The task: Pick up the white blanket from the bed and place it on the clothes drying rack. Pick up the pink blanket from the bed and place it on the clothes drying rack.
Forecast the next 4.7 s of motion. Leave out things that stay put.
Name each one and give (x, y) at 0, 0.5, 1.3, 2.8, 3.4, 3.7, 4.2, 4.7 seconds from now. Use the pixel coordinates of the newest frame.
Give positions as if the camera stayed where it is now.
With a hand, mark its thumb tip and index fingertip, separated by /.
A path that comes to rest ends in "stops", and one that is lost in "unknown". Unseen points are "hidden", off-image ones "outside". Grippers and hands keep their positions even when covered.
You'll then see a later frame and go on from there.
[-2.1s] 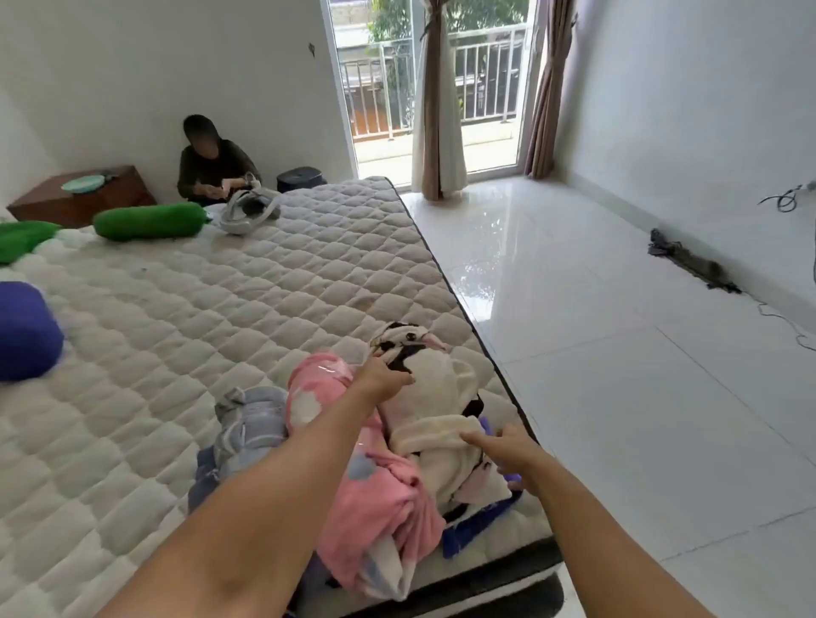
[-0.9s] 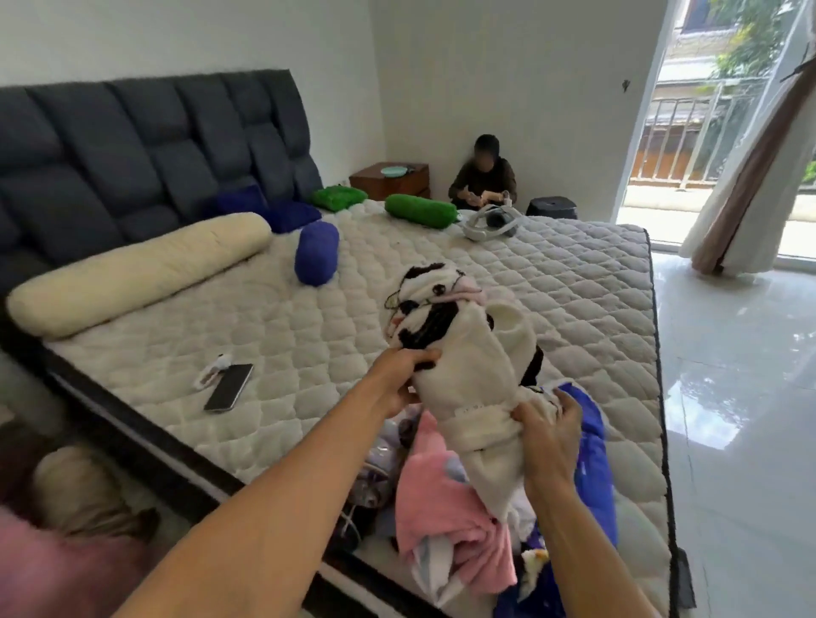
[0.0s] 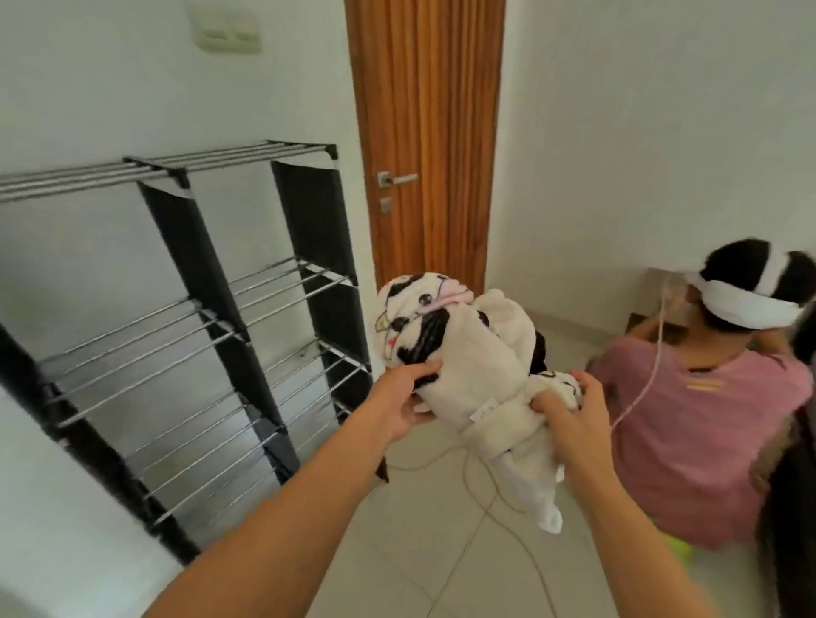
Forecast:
white cow-print blanket: (474, 376) (381, 292) (310, 250) hidden hidden hidden hidden hidden
left hand: (443, 368)/(437, 363) (349, 284)/(343, 288) (299, 235)/(288, 236) (694, 493)/(691, 494) unknown
right hand: (531, 399)/(563, 367) (412, 290)/(430, 270) (327, 247)/(353, 243) outside unknown

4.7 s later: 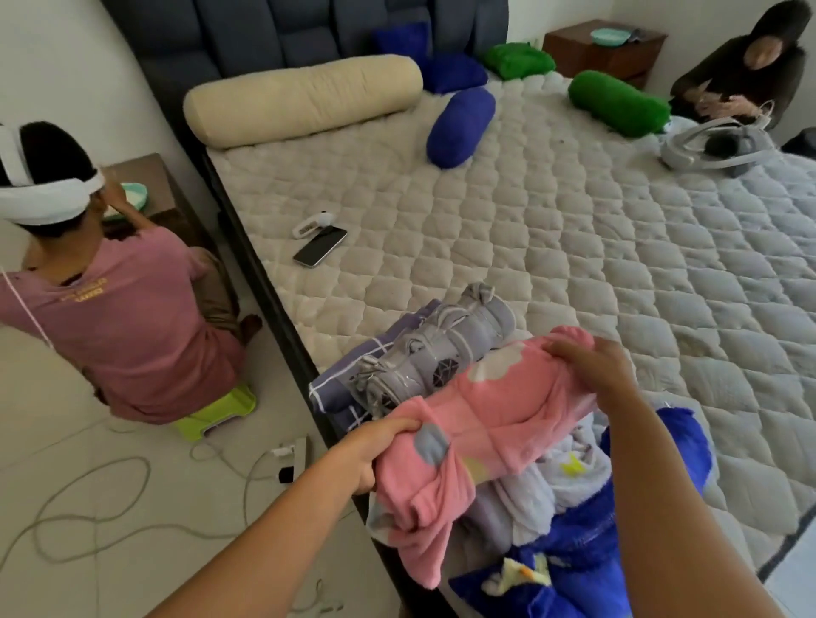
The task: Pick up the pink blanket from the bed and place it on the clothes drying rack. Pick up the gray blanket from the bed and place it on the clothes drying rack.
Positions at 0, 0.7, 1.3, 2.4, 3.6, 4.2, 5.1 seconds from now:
pink blanket: (485, 420) (3, 543) outside hidden hidden hidden hidden
left hand: (434, 424)/(423, 441) outside unknown
right hand: (546, 339)/(561, 352) (74, 448)/(159, 434) outside unknown

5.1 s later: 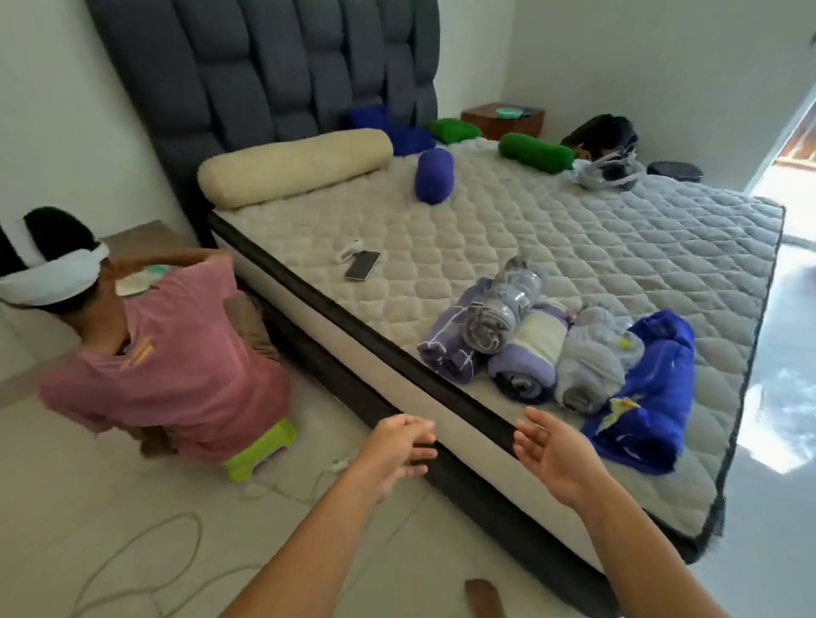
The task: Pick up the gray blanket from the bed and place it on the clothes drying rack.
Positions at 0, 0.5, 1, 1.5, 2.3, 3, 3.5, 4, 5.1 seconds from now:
gray patterned blanket: (504, 306) (504, 306) (505, 303) (511, 300) (287, 489) hidden hidden hidden hidden
left hand: (430, 425)/(432, 429) (486, 306)/(476, 317) (490, 305)/(480, 320) (480, 300)/(465, 316) (175, 572)/(126, 588) unknown
right hand: (529, 414)/(519, 413) (559, 296)/(553, 294) (521, 255)/(530, 260) (529, 257)/(540, 268) (328, 412)/(346, 417) unknown

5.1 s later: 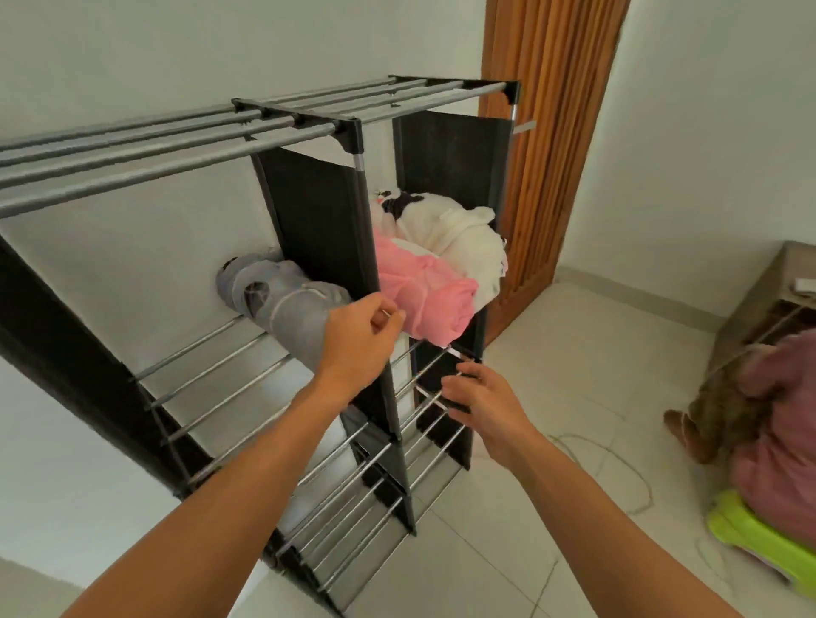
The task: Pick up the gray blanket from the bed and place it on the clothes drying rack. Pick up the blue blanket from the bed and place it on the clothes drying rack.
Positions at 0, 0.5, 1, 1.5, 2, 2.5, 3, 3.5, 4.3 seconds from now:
blue blanket: hidden hidden hidden hidden hidden hidden hidden outside (442, 462)
left hand: (398, 309)/(397, 316) outside unknown
right hand: (441, 381)/(450, 367) outside unknown

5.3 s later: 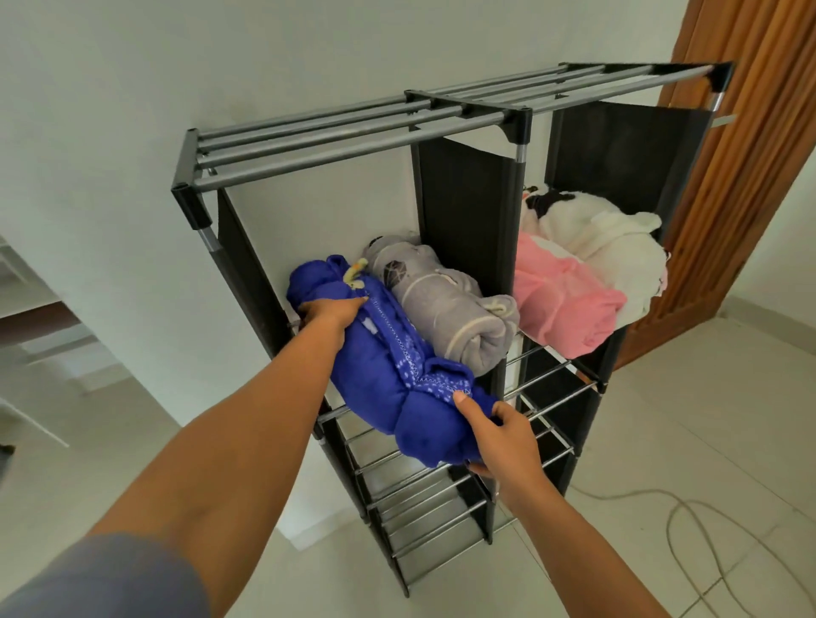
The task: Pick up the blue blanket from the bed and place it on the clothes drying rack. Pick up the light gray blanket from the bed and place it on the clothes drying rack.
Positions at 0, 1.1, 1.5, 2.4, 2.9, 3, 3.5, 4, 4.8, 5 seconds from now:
blue blanket: (389, 363) (386, 363) (420, 420) stops
left hand: (377, 289)/(308, 309) (439, 331)/(414, 308) outside unknown
right hand: (454, 390)/(466, 416) (520, 446)/(531, 437) outside unknown

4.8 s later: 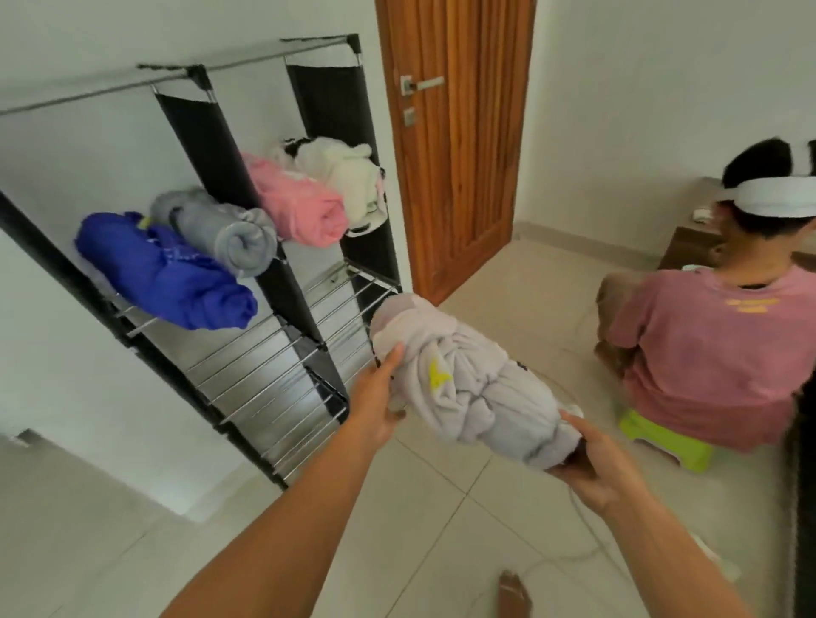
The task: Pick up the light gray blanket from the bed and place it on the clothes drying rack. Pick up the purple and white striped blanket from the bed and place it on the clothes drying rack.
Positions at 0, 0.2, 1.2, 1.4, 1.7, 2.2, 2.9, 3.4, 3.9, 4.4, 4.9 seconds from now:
light gray blanket with yellow star: (472, 382) (438, 336) (379, 262) (379, 264) (381, 267) (379, 252) hidden hidden hidden hidden hidden
left hand: (406, 346)/(405, 354) (411, 322)/(419, 336) unknown
right hand: (553, 417)/(541, 415) (501, 357)/(491, 360) (402, 281)/(401, 284) (394, 293)/(394, 291) (401, 292)/(414, 289) (514, 335)/(513, 335) outside unknown

